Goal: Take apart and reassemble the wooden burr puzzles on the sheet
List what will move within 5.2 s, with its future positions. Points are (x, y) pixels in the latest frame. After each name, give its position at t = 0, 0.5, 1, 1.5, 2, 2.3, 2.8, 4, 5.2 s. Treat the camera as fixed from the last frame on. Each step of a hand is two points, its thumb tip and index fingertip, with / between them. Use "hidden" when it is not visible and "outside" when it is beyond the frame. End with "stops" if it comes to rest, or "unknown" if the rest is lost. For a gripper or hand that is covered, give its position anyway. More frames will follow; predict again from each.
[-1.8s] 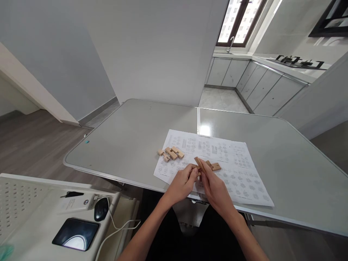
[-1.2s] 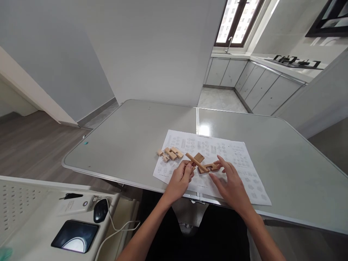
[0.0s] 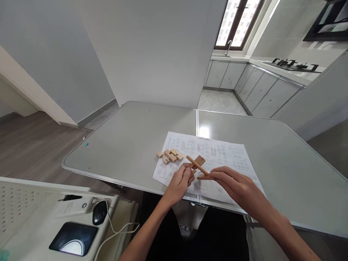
dark wooden cross puzzle: (197, 165) (198, 163) (199, 163) (198, 164) (198, 163) (200, 164) (203, 168) (196, 163) (238, 144)
dark notched wooden slat: (205, 178) (209, 173) (210, 172) (208, 170) (210, 172) (212, 173) (211, 174) hidden hidden
left hand: (192, 167)/(197, 172) (194, 168)/(198, 169) (195, 172)/(199, 169) (194, 174)/(197, 169) (195, 173)/(198, 169) (194, 172)/(198, 169) (198, 174)/(202, 173) (191, 166)/(191, 167) (193, 169)/(193, 168)
right hand: (219, 180)/(207, 177) (225, 178)/(214, 180) (224, 181)/(214, 179) (222, 180)/(213, 179) (221, 179)/(213, 178) (222, 180)/(215, 179) (222, 174)/(211, 178) (205, 159)/(197, 164) (247, 142)/(247, 140)

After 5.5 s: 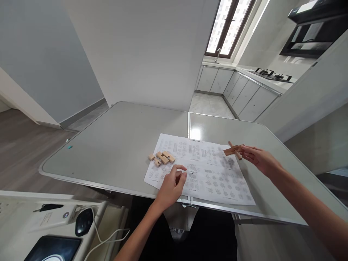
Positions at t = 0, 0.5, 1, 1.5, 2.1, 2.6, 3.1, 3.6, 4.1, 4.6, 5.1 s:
light notched wooden block: (154, 159) (154, 159) (154, 159) (160, 161) (175, 158) (186, 168) (182, 170) (181, 170) (176, 159) (179, 164) (188, 171)
light notched wooden block: (162, 157) (162, 157) (162, 157) (165, 157) (183, 158) (201, 172) (201, 188) stops
light notched wooden block: (169, 157) (169, 157) (169, 157) (171, 156) (180, 156) (195, 168) (193, 170) (193, 170) (200, 167) (201, 165) (203, 165)
left hand: (187, 172)/(187, 173) (188, 173)/(189, 175) (188, 176)/(190, 177) (172, 163)/(161, 148) (183, 164)/(181, 150) (198, 182)/(194, 157) (187, 181)/(184, 156) (187, 181)/(184, 158) (179, 166)/(173, 148) (186, 173)/(176, 154) (196, 184)/(189, 161)
right hand: (241, 147)/(240, 147) (241, 148)/(243, 149) (243, 171)/(249, 172) (238, 185)/(239, 187) (240, 183)/(238, 185) (240, 183)/(238, 187) (212, 181)/(210, 178) (192, 178)/(193, 163) (198, 173)/(201, 159) (197, 171)/(202, 156) (198, 172)/(206, 158)

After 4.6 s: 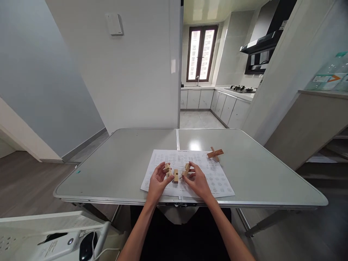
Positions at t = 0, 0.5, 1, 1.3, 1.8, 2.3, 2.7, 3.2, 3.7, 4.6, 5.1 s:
light notched wooden block: (168, 170) (175, 175) (173, 172) (173, 170) (176, 178) (176, 179) (174, 173) (174, 176) (172, 170) (170, 169) hidden
light notched wooden block: (186, 170) (188, 169) (187, 170) (186, 171) (181, 175) (181, 181) (180, 177) (178, 173) (185, 167) stops
left hand: (173, 176)/(165, 163) (182, 184)/(176, 167) (177, 178)/(174, 173) (174, 175)/(174, 170) (173, 175)/(174, 173) (174, 176)/(176, 173) (172, 173)/(171, 171) (177, 178)/(184, 185) (174, 175)/(178, 174) (170, 174)/(169, 170) (171, 179)/(179, 172)
right hand: (184, 175)/(187, 163) (184, 175)/(190, 163) (183, 176)/(189, 164) (184, 177)/(188, 163) (181, 184)/(181, 166) (183, 191)/(177, 174) (180, 187)/(179, 167) (177, 186)/(177, 168) (190, 170)/(189, 166) (191, 170)/(190, 171) (190, 170)/(189, 171)

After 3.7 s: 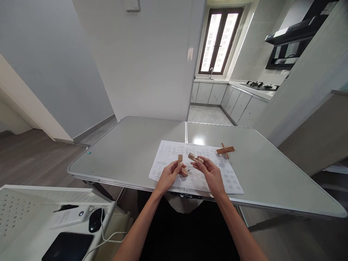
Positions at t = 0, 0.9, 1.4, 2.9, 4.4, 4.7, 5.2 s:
light notched wooden block: (180, 160) (177, 159) hidden (175, 162) (178, 162) (182, 164) (190, 171)
light notched wooden block: (184, 173) (184, 173) (187, 169) (192, 163) (172, 163) (174, 165) (185, 171)
light notched wooden block: (194, 158) (194, 160) (192, 160) (188, 166) (168, 158) (171, 159) (182, 166)
left hand: (182, 165)/(186, 164) (177, 163)/(176, 159) (178, 168)/(186, 163) (190, 170)/(190, 161) (165, 160)/(167, 157) (169, 161)/(169, 157) (181, 168)/(182, 161)
right hand: (199, 161)/(197, 158) (199, 162)/(197, 163) (198, 162)/(196, 163) (193, 167)/(192, 165) (179, 166)/(176, 163) (185, 163)/(185, 164) (191, 167)/(190, 174)

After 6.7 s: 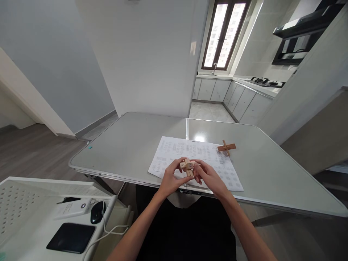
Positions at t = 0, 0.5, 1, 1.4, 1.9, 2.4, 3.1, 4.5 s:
light notched wooden block: (188, 168) (189, 169) (232, 157) (233, 153) stops
left hand: (193, 178)/(188, 159) (194, 179)/(190, 160) (167, 158)/(167, 154) (156, 154)/(156, 152) (157, 155)/(157, 155) stops
right hand: (195, 163)/(190, 165) (196, 163)/(197, 175) (235, 156)/(235, 163) (236, 163)/(241, 163) (218, 167)/(218, 169) stops

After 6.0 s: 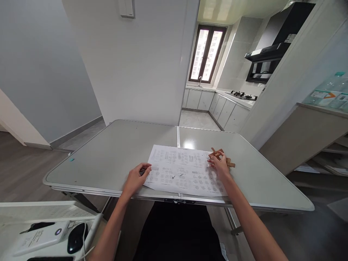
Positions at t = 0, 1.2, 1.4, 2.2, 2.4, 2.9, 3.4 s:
dark wooden cross puzzle: (216, 154) (184, 176) stops
left hand: (152, 168)/(152, 167) (182, 191)/(180, 164) (188, 190)/(187, 163) (183, 171)/(188, 167) (182, 171)/(187, 168) (193, 187)/(190, 166) (188, 177)/(187, 168)
right hand: (210, 156)/(217, 152) (193, 176)/(191, 175) (193, 175)/(190, 174) (193, 171)/(190, 174) (193, 171)/(190, 174) (192, 171)/(190, 174) (188, 178)/(189, 170)

